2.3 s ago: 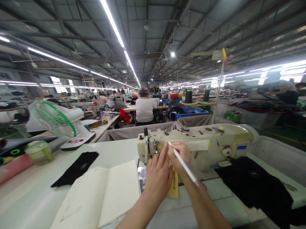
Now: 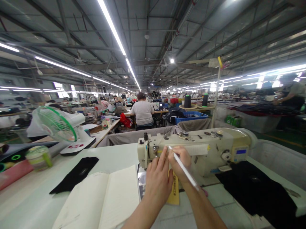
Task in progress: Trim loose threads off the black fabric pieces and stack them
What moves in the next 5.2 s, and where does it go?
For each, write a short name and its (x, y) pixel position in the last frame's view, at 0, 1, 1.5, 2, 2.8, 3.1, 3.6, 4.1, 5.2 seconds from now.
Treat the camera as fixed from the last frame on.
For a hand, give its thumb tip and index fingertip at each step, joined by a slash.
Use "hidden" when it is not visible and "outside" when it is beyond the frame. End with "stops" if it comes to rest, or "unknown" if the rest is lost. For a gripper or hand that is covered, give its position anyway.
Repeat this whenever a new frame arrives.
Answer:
white pen: (184, 168) (185, 168) (186, 168) (187, 169) (192, 168) (193, 167) (191, 177) (190, 176) (198, 180)
cream paper strip: (192, 149) (192, 149) (192, 149) (192, 149) (192, 149) (192, 149) (192, 149) (182, 155) (191, 158)
left hand: (167, 169)/(170, 154) (168, 169)/(171, 154) (167, 169)/(170, 154) (168, 169)/(170, 154) (168, 171)/(170, 156) (168, 173)/(169, 163) (170, 165)/(168, 160) (167, 157)/(166, 157) (167, 155)/(166, 157)
right hand: (171, 151)/(172, 154) (172, 151)/(173, 153) (172, 151)/(174, 153) (174, 151)/(175, 153) (176, 152)/(179, 154) (178, 153)/(180, 152) (181, 158)/(181, 153) (181, 158)/(181, 153) (188, 161)/(186, 156)

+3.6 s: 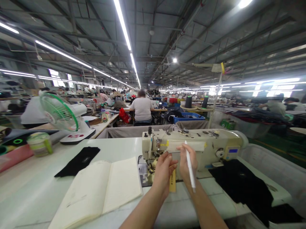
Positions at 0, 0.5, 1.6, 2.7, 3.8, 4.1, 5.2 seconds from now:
white pen: (190, 167) (189, 166) (195, 170) (224, 164) (218, 158) (217, 158) (216, 156)
cream paper strip: (185, 146) (183, 147) (191, 150) (190, 149) (189, 146) stops
left hand: (171, 157)/(169, 153) (168, 149)/(168, 150) (169, 147)/(168, 150) (172, 147)/(168, 151) (170, 144)/(169, 150) (169, 144)/(169, 150) (165, 144)/(169, 149)
right hand: (182, 150)/(182, 146) (182, 151)/(181, 146) (187, 154)/(186, 149) (209, 150)/(216, 148) (208, 145)/(214, 144) stops

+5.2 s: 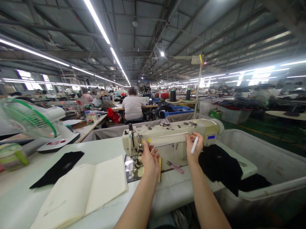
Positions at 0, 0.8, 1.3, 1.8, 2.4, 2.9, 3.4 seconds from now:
white pen: (195, 145) (194, 144) (193, 147) (175, 154) (177, 151) (182, 148) (185, 150)
left hand: (145, 140)/(150, 144) (143, 141)/(151, 144) (146, 139)/(152, 143) (161, 157)/(162, 144) (157, 155)/(155, 138) (157, 155)/(153, 139) (157, 159)/(155, 142)
right hand: (187, 134)/(193, 134) (188, 133)/(193, 134) (188, 135)/(193, 134) (174, 145)/(174, 137) (176, 143)/(177, 137) (181, 141)/(182, 135) (185, 142)/(187, 135)

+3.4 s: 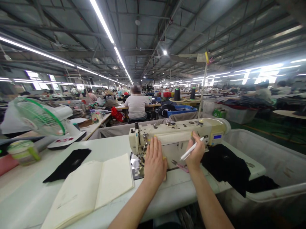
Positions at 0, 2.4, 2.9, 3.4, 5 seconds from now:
white pen: (191, 149) (203, 59) (217, 45) (237, 57) (208, 79)
cream paper strip: (174, 137) hidden hidden (183, 98) (183, 98)
yellow tape roll: (207, 57) (202, 45) (214, 28) (209, 34) (202, 47)
right hand: (191, 141)/(193, 134) (201, 58)/(204, 53) (215, 38)/(217, 39) (217, 58)/(216, 64) (199, 74)/(194, 78)

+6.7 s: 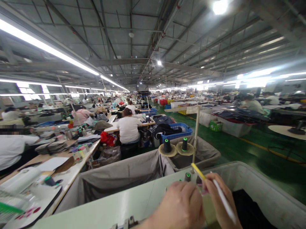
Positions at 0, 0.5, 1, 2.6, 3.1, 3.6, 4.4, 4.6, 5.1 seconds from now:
white pen: (223, 199) (206, 114) (203, 121) outside hidden outside outside outside outside
yellow tape roll: (198, 172) (203, 102) (197, 111) (203, 114) stops
small piece of yellow tape: hidden hidden (151, 187) outside outside outside outside outside outside
right hand: (207, 180)/(207, 184) (203, 106)/(202, 106) (198, 115)/(202, 112) outside unknown

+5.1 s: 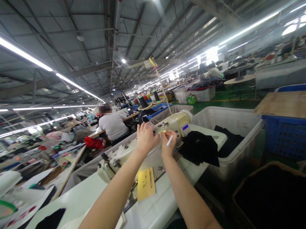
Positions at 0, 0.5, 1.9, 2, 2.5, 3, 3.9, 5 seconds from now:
white pen: (170, 141) (167, 141) (173, 140) (174, 139) (170, 164) (146, 170) (147, 169) (170, 207)
left hand: (157, 133)/(155, 126) (158, 131)/(155, 123) (161, 132)/(157, 128) (161, 132)/(158, 128) (147, 170)/(148, 159) (136, 178)/(134, 163) (137, 186)/(139, 175) outside
right hand: (163, 132)/(169, 131) (163, 133)/(168, 132) (167, 132)/(174, 132) (169, 131)/(176, 132) (161, 151)/(158, 145) (135, 162)/(136, 159) (135, 162)/(139, 160) (158, 209)/(164, 201)

